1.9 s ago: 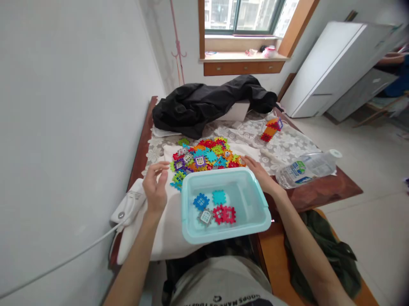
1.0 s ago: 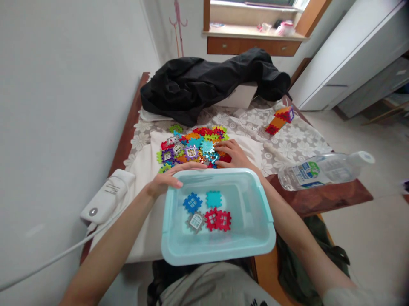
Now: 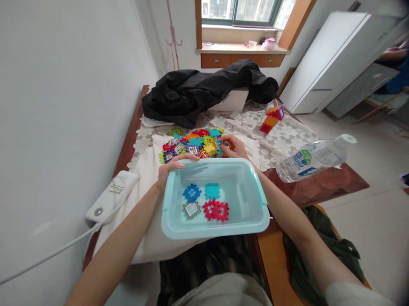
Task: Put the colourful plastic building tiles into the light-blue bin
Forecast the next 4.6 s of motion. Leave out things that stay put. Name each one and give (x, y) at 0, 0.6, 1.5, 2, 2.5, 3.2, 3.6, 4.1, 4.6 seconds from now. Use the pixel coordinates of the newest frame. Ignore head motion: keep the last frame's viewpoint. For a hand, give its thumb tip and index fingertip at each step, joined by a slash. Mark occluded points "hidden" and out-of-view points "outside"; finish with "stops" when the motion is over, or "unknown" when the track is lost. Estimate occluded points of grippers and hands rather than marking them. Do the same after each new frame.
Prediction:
blue triangular tile: (220, 146) (223, 199) stops
yellow square tile: hidden hidden (219, 143) (220, 152) (222, 151) hidden hidden hidden hidden
right hand: (220, 144)/(219, 141) (236, 140)/(218, 131) (223, 143)/(225, 140) (224, 150)/(219, 145) (226, 155)/(220, 149) (219, 153)/(223, 156) (218, 149)/(222, 152) (215, 152)/(220, 151) (219, 155)/(221, 154)

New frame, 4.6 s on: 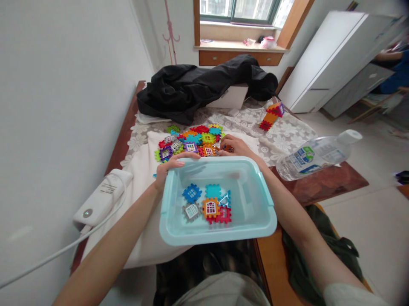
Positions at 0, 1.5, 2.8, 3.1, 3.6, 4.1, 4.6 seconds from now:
orange window tile: (228, 149) (208, 221) stops
plain grey tile: hidden hidden (218, 150) (220, 139) (222, 167) (225, 207) (225, 207)
orange window tile: hidden hidden hidden hidden (230, 156) (195, 204) (195, 204)
right hand: (218, 153)/(220, 152) (216, 148)/(216, 138) (217, 155)/(214, 148) (225, 140)/(226, 133) (239, 154)/(230, 157) (217, 146)/(216, 133) (215, 151)/(211, 144)

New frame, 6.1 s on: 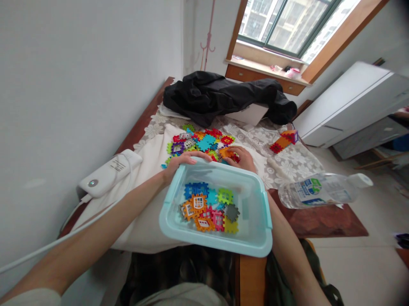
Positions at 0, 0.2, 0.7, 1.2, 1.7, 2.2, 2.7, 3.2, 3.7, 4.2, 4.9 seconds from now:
plain orange tile: (229, 155) (234, 146) (206, 210) stops
turquoise square tile: hidden hidden hidden (230, 161) (240, 173) (222, 206) stops
purple window tile: hidden (223, 152) (223, 152) (223, 152) (223, 152) (223, 152) (223, 152) (222, 155) (231, 147) (216, 213) (216, 213)
right hand: (224, 158)/(225, 152) (235, 150)/(236, 145) (228, 160)/(224, 152) (230, 154)/(231, 155) (253, 150)/(243, 157) (224, 161)/(224, 158) (228, 160)/(226, 154) (226, 160)/(226, 154) (237, 154)/(235, 151) (222, 159)/(222, 152) (224, 161)/(224, 155)

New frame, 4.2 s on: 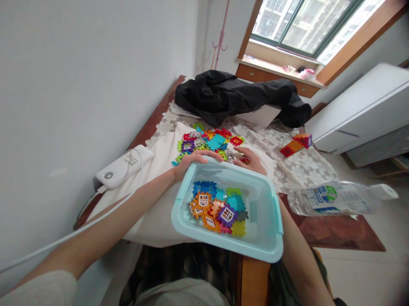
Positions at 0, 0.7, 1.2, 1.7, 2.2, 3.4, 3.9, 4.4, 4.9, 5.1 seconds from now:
orange window tile: hidden hidden (245, 161) (248, 158) (260, 164) (243, 199) stops
grey window tile: hidden hidden hidden hidden hidden (233, 155) (220, 216) stops
red window tile: hidden hidden hidden hidden hidden hidden hidden hidden (237, 160) (249, 151)
right hand: (231, 159)/(231, 152) (233, 161)/(234, 155) (241, 157)/(239, 155) (240, 159)/(240, 155) (263, 151)/(258, 153) (236, 160)/(237, 154) (248, 158)/(239, 152) (230, 167)/(228, 162) (239, 159)/(241, 154) (251, 153)/(253, 149)

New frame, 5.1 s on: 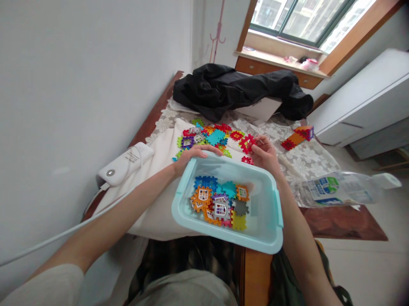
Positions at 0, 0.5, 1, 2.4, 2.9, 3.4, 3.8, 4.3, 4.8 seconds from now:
red window tile: (247, 144) (215, 194) stops
bunch of red and green tiles: hidden hidden hidden hidden hidden (261, 150) (259, 158) (203, 186) (203, 186)
right hand: (250, 148)/(253, 143) (234, 155)/(231, 148) (231, 157)/(231, 153) (228, 162)/(228, 155) (234, 157)/(233, 153) (269, 135)/(261, 148) (286, 148)/(262, 154) unknown

